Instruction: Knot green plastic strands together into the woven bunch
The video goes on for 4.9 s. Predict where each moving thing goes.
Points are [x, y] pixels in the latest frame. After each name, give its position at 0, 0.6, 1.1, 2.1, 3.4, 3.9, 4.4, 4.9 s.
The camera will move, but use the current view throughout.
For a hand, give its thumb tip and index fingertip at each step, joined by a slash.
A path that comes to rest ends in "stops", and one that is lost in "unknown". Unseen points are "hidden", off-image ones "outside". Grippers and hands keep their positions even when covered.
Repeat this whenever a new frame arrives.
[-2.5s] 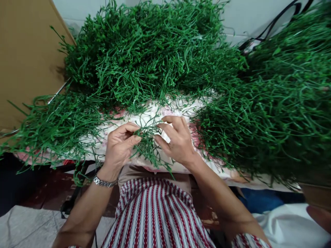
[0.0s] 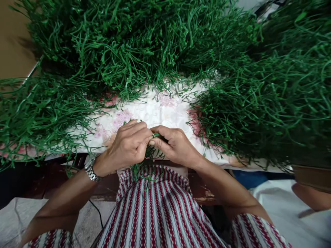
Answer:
small tangled bunch of green plastic strands: [146, 158] [145, 163] [144, 151] [148, 156] [146, 154] [142, 156] [143, 152] [141, 151]
green plastic sprigs: hidden hidden hidden hidden hidden hidden [175, 144] [194, 117]
left hand: [146, 135]/[148, 142] [142, 138]/[145, 145] [153, 118]/[157, 122] [157, 136]/[154, 140] [152, 128]/[149, 131] [149, 130]/[146, 133] [143, 116]/[138, 119] [140, 118]/[138, 119]
right hand: [149, 141]/[149, 135] [151, 142]/[157, 144] [173, 123]/[171, 124] [158, 138]/[159, 138] [149, 138]/[150, 136] [149, 138]/[149, 137] [166, 135]/[162, 135] [186, 116]/[190, 118]

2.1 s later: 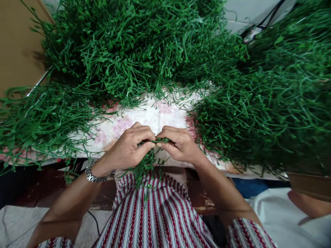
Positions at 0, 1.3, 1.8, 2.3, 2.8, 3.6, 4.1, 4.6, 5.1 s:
small tangled bunch of green plastic strands: [146, 161] [144, 159] [140, 161] [141, 157] [139, 156] [144, 157] [150, 159] [145, 154] [144, 160]
green plastic sprigs: hidden hidden hidden [171, 150] [188, 125] hidden hidden hidden hidden
left hand: [154, 142]/[152, 146] [150, 134]/[147, 137] [147, 136]/[144, 138] [141, 123]/[137, 126] [139, 125]/[137, 125] [140, 129]/[140, 128] [164, 127]/[170, 121] [144, 134]/[146, 131] [145, 139]/[144, 136]
right hand: [156, 144]/[157, 144] [147, 144]/[148, 142] [147, 144]/[147, 143] [163, 141]/[159, 141] [181, 124]/[184, 125] [303, 97]/outside [154, 132]/[151, 129] [155, 130]/[151, 130] [148, 142]/[147, 136]

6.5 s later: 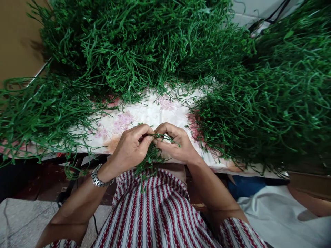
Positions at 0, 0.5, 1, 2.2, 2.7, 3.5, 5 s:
small tangled bunch of green plastic strands: [149, 157] [147, 155] [150, 170] [138, 160] [136, 154] [138, 155] [136, 150]
green plastic sprigs: hidden hidden hidden hidden [170, 118] [164, 127] hidden
left hand: [150, 136]/[152, 139] [151, 138]/[151, 143] [156, 161]/[150, 172] [149, 140]/[150, 142] [151, 129]/[148, 130] [154, 127]/[153, 128] [147, 115]/[146, 119]
right hand: [156, 140]/[158, 139] [161, 142]/[158, 141] [166, 164]/[172, 169] [168, 142]/[164, 143] [168, 123]/[165, 119] [156, 131]/[164, 130] [154, 148]/[155, 153]

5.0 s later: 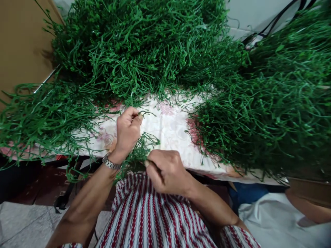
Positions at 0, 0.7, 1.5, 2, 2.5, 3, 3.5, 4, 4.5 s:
small tangled bunch of green plastic strands: [138, 154] [146, 156] [145, 170] [148, 165] [148, 162] [148, 159] [148, 157] [145, 156] [143, 159]
green plastic sprigs: hidden [181, 135] hidden hidden [180, 141] [171, 134] [172, 135] [172, 126] [176, 128]
left hand: [148, 120]/[147, 124] [158, 133]/[161, 128] [164, 160]/[159, 164] [160, 147]/[157, 149] [157, 139]/[157, 141] [160, 131]/[158, 129] [159, 133]/[157, 132] [153, 128]/[149, 130] [149, 124]/[147, 123]
right hand: [155, 152]/[156, 158] [180, 137]/[180, 138] [168, 162]/[175, 165] [171, 149]/[172, 153] [181, 134]/[182, 141] [164, 135]/[162, 135] [166, 135]/[164, 134] [169, 129]/[167, 131] [177, 131]/[176, 132]

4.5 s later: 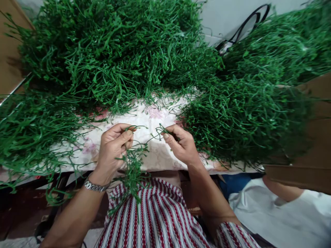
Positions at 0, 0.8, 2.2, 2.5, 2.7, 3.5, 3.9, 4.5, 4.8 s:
small tangled bunch of green plastic strands: [133, 167] [139, 169] [132, 171] [136, 158] [140, 157] [138, 156] [133, 167] [140, 154] [140, 160]
left hand: [136, 131]/[135, 129] [140, 131]/[138, 127] [130, 120]/[138, 113] [118, 155]/[122, 142] [137, 145]/[142, 140] [139, 154]/[141, 144] [139, 152]/[139, 148] [138, 145]/[138, 147] [138, 150]/[139, 152]
right hand: [165, 135]/[164, 136] [285, 112]/[269, 111] [137, 146]/[135, 150] [145, 133]/[142, 134] [142, 136]/[138, 136] [148, 141]/[143, 141] [145, 153]/[135, 154] [153, 147]/[145, 143] [143, 151]/[138, 144]

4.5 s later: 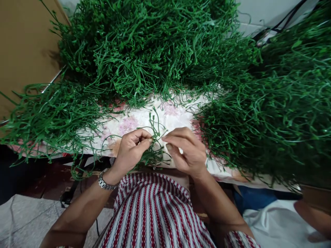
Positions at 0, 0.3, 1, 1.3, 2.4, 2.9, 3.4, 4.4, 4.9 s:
small tangled bunch of green plastic strands: [153, 149] [153, 154] [157, 155] [159, 157] [160, 156] [155, 157] [159, 155] [157, 155] [156, 160]
left hand: [152, 140]/[152, 141] [152, 144]/[152, 147] [157, 145]/[156, 150] [157, 149]/[154, 158] [159, 143]/[159, 149] [159, 143]/[162, 147] [159, 142]/[161, 143] [158, 143]/[160, 143] [159, 153]/[158, 153]
right hand: [167, 143]/[160, 138] [157, 146]/[152, 139] [162, 147]/[161, 145] [165, 149]/[166, 150] [161, 147]/[160, 142] [178, 143]/[174, 144] [170, 143]/[167, 142] [160, 148]/[163, 145] [160, 153]/[165, 154]

